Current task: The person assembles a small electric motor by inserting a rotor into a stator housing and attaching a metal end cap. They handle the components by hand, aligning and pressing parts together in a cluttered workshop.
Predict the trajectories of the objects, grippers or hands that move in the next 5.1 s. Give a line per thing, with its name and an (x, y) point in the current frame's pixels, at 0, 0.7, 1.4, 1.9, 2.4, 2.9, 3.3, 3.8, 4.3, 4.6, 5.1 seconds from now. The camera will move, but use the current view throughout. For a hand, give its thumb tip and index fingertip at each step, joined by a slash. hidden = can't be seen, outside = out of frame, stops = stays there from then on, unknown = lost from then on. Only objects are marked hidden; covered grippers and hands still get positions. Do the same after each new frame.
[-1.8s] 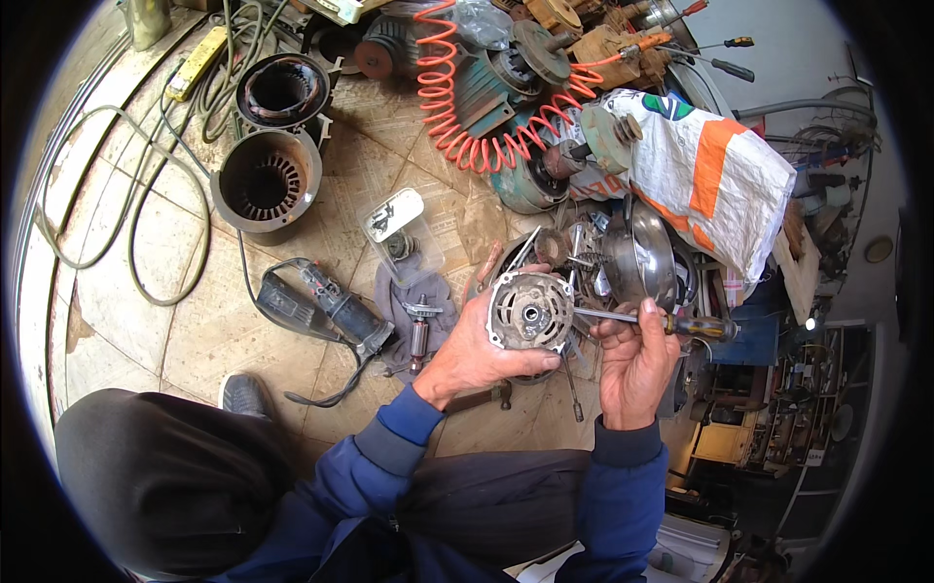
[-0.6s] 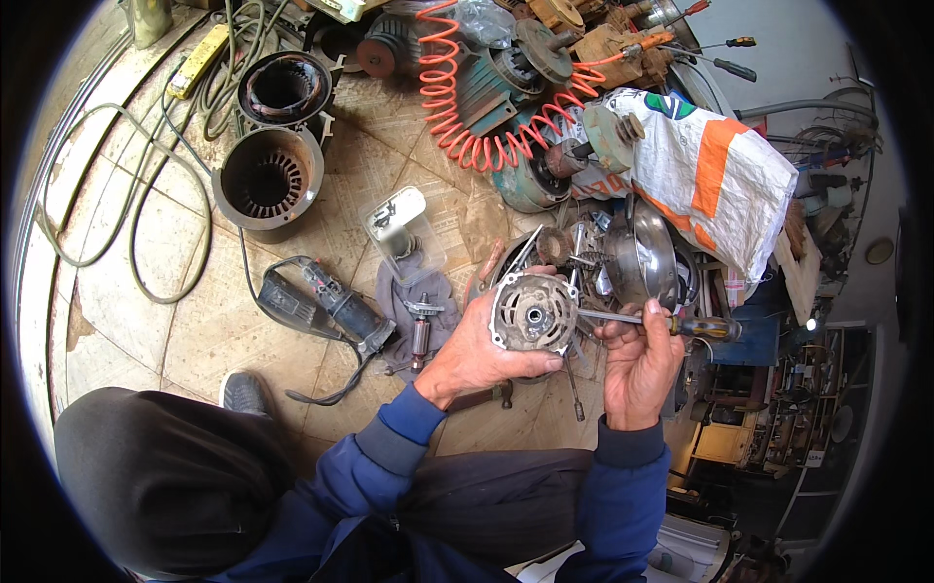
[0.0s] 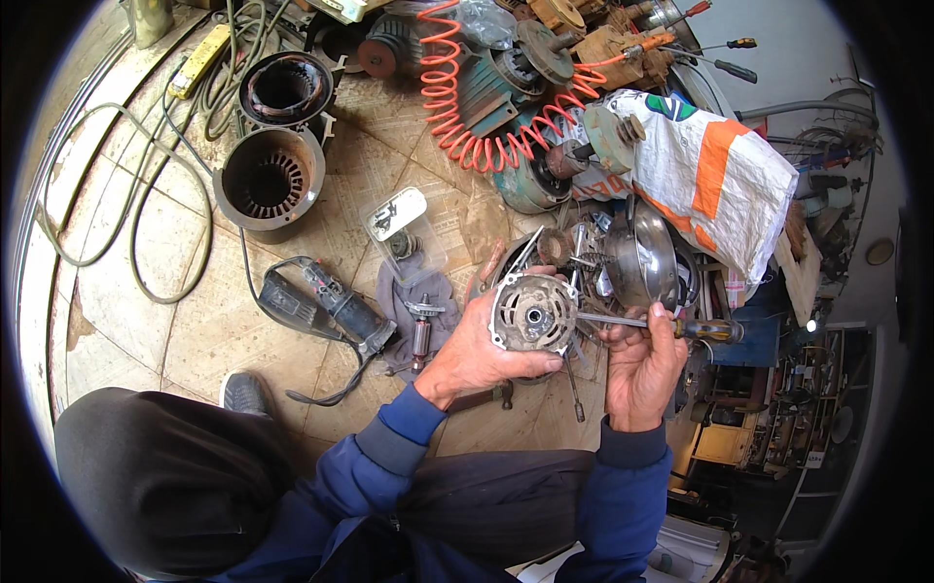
dirty cast metal gear housing: (533, 313) (528, 310) (507, 314) (510, 315) (513, 317) (506, 306) (489, 284) (495, 291) (511, 302) (517, 304) (525, 310)
long screwdriver with black and yellow handle: (683, 328) (687, 329) (657, 400) (646, 393) (644, 392) (660, 391) (695, 344) (694, 340) (696, 356) (683, 372) (654, 383)
left hand: (562, 369)/(558, 289) (538, 352)/(547, 268) (440, 269)/(513, 257) (431, 270)/(543, 290) (445, 271)/(543, 289) (442, 265)/(525, 266) (526, 330)/(507, 254) (531, 340)/(510, 252) (544, 351)/(524, 261) (547, 351)/(525, 265) (546, 351)/(528, 271)
right hand: (661, 306)/(653, 313) (668, 308)/(657, 312) (606, 362)/(612, 360) (598, 359)/(601, 357) (592, 358)/(598, 355) (609, 359)/(613, 356) (678, 321)/(664, 319) (670, 316)/(659, 318) (674, 328)/(663, 328) (648, 346)/(645, 345) (608, 352)/(611, 353)

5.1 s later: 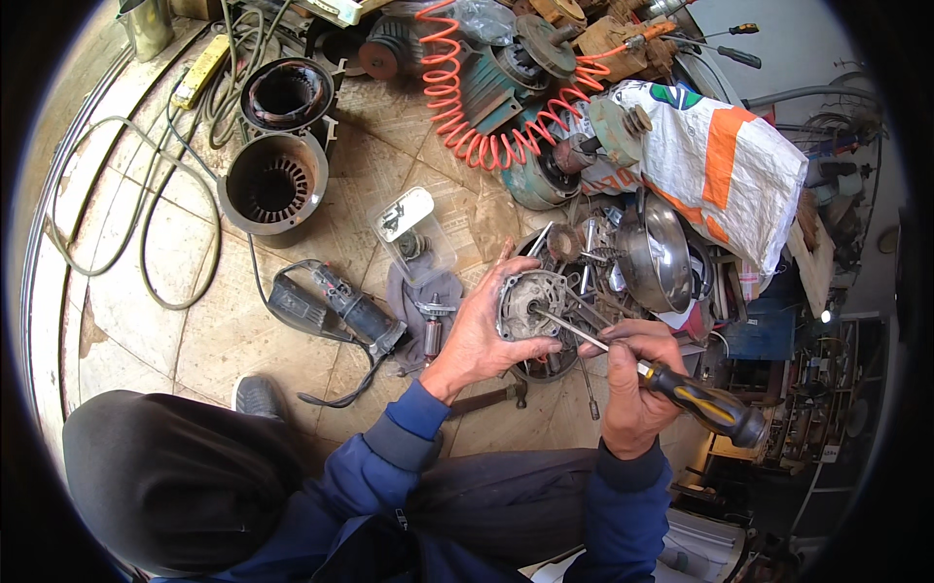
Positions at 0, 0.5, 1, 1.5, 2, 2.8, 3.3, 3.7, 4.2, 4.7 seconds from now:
dirty cast metal gear housing: (533, 306) (533, 305) (509, 276) (621, 344) (632, 347) (603, 321) (440, 227) (455, 317) (447, 334) hidden
long screwdriver with black and yellow handle: (664, 379) (663, 382) (662, 322) (445, 336) (463, 341) stops
motor rotor with square silver end plate: (433, 316) (433, 316) (433, 316) (433, 316) (433, 316) (434, 314) (521, 317) (578, 317) (577, 327) (545, 322)
left hand: (554, 348)/(534, 267) (553, 345)/(532, 264) (553, 308)/(526, 258) (652, 402)/(627, 290) (657, 405)/(635, 296) (638, 377)/(607, 273) (499, 268)/(476, 221) (469, 350)/(442, 303) (457, 332)/(439, 304) (516, 307)/(520, 298)
right hand: (616, 348)/(619, 348) (624, 349)/(627, 346) (631, 310)/(627, 321) (472, 376)/(485, 374) (470, 372)/(482, 373) (423, 339)/(446, 337) (519, 368)/(514, 349) (555, 359)/(551, 330) (559, 358)/(564, 328) (552, 358)/(557, 336)

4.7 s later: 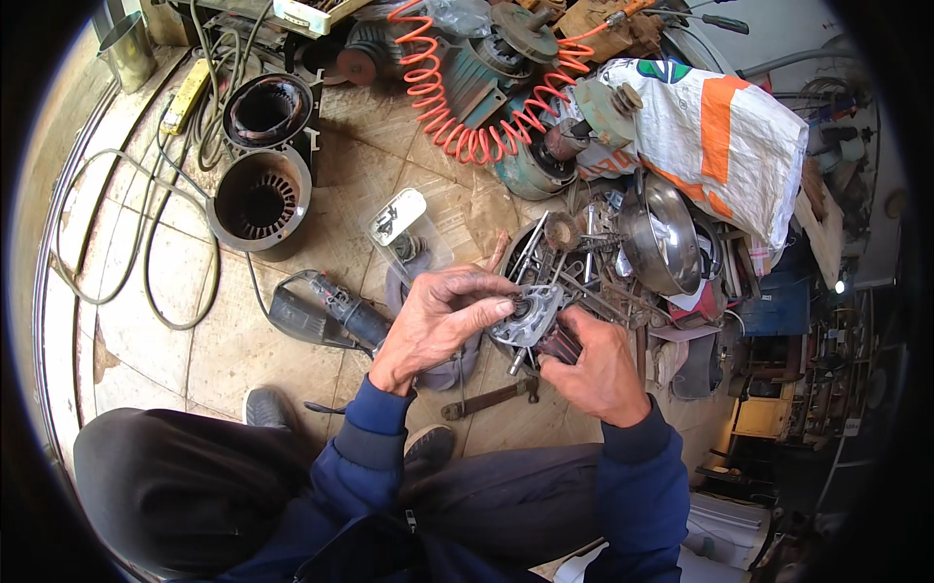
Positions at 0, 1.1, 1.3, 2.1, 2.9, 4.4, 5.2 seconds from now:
motor rotor with square silver end plate: (531, 318) (524, 315) (521, 317) (508, 320) stops
left hand: (507, 303)/(511, 293) (500, 299)/(507, 293) (500, 301)/(494, 303) (496, 298)/(481, 298) (495, 299)/(488, 288) (499, 294)/(484, 300) (496, 274)/(471, 308)

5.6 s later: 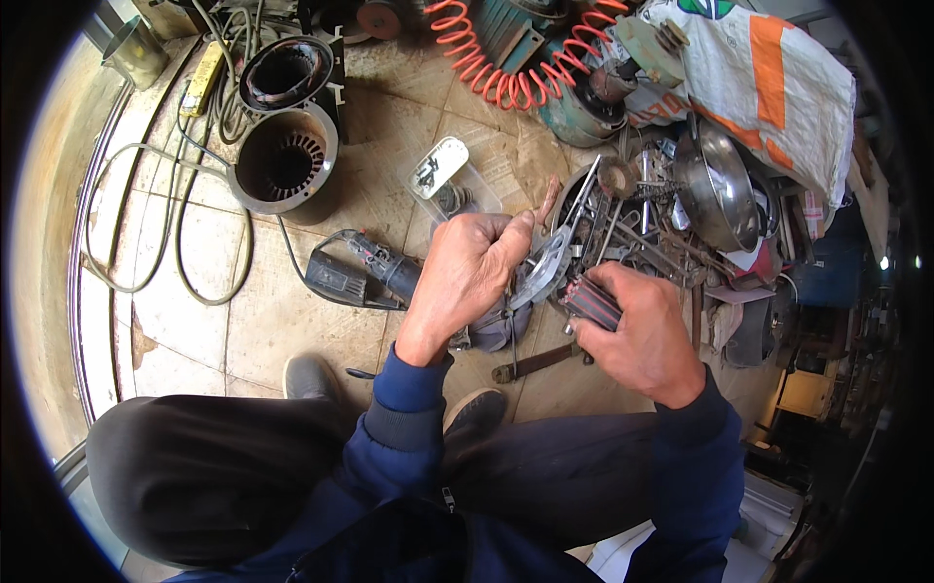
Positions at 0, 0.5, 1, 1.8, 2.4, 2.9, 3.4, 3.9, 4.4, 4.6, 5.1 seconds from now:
dirty cast metal gear housing: (461, 338) (461, 338) (459, 329) (556, 249) (535, 165) (527, 154) (546, 163) (554, 160) (472, 159) (490, 232) (483, 296)
motor rotor with square silver end plate: (550, 273) (565, 270) (572, 251) (624, 268) (593, 254) (594, 245) (603, 245) (610, 241) (604, 254) (616, 255) (637, 248)
left hand: (529, 218)/(505, 262) (445, 193)/(462, 211) (445, 337)/(437, 317) (515, 253)/(508, 258) (520, 228)/(511, 220) (526, 230)/(519, 220) (541, 237)/(537, 223) (544, 246)/(545, 227) (485, 210)/(475, 205) (487, 248)/(477, 245) (482, 294)/(471, 291)
right hand: (587, 314)/(593, 287) (599, 316)/(602, 286) (617, 301)/(623, 275) (647, 324)/(656, 300) (608, 321)/(606, 296) (610, 311)/(602, 293) (614, 309)/(603, 289) (613, 310)/(605, 276) (609, 312)/(609, 264) (612, 299)/(615, 249) (617, 288)/(620, 235)

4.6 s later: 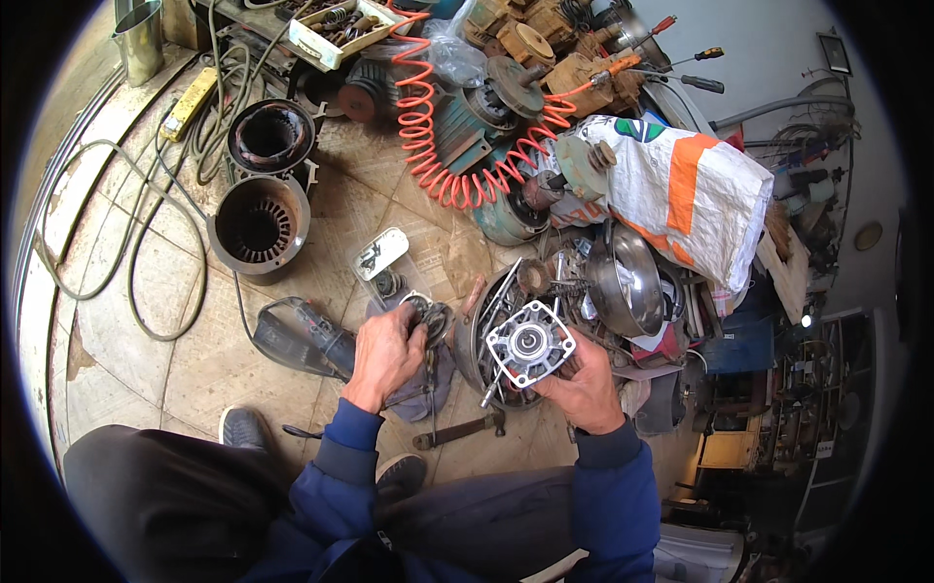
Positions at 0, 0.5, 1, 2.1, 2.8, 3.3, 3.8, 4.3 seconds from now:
dirty cast metal gear housing: (428, 319) (409, 371) stops
motor rotor with square silver end plate: (530, 344) (547, 338) (543, 340) (546, 333) (533, 327) (529, 330) (536, 333) (542, 335)
left hand: (421, 331)/(412, 327) (408, 370)/(397, 366) stops
right hand: (526, 377)/(530, 339) (530, 369)/(534, 328) (527, 367)/(529, 325) (527, 369)/(528, 332) (532, 347)/(543, 325) (529, 347)/(540, 324) (526, 350)/(535, 320) (524, 362)/(529, 327)

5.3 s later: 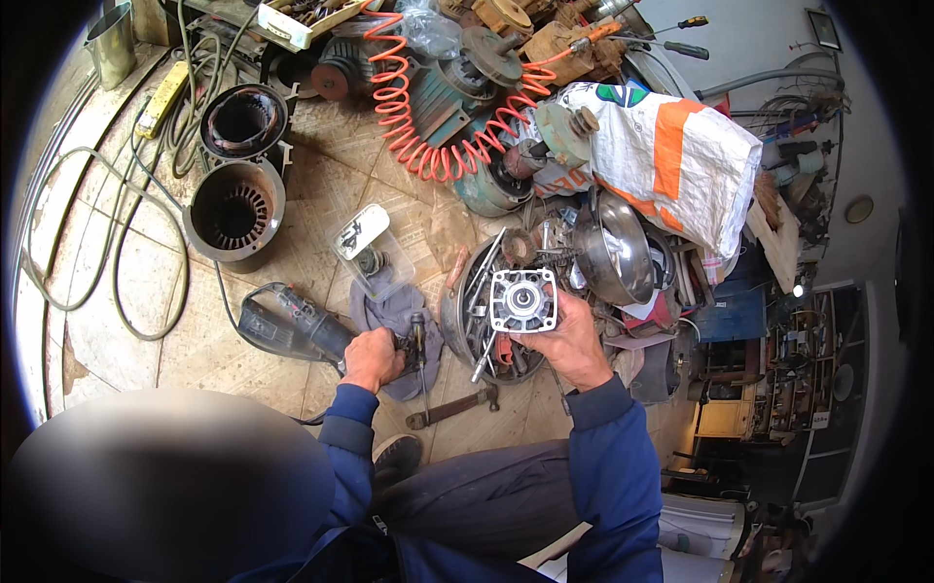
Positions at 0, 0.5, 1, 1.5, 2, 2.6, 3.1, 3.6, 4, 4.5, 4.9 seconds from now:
dirty cast metal gear housing: (404, 353) (403, 354) (404, 353) (439, 330) (449, 315) (449, 314) (455, 313) (455, 314) (446, 318) (441, 318) (436, 317)
motor rotor with square silver end plate: (524, 300) (519, 299) (518, 302) (534, 290) (538, 281) (539, 281) (540, 282) (537, 285) (529, 287) (522, 286) (516, 285)
left hand: (397, 356)/(386, 351) (397, 356)/(385, 351) (398, 355)/(385, 351) (416, 323)/(416, 330) (416, 305)/(413, 309) (413, 302)/(413, 307) (420, 303)/(422, 308) (421, 305)/(421, 310) (424, 308)/(417, 314) stops
right hand: (510, 336)/(513, 297) (510, 335)/(512, 299) (510, 336)/(512, 300) (520, 323)/(524, 290) (523, 320)/(527, 286) (524, 319)/(527, 286) (522, 320)/(527, 289) (521, 323)/(526, 289) (516, 323)/(523, 287) stops

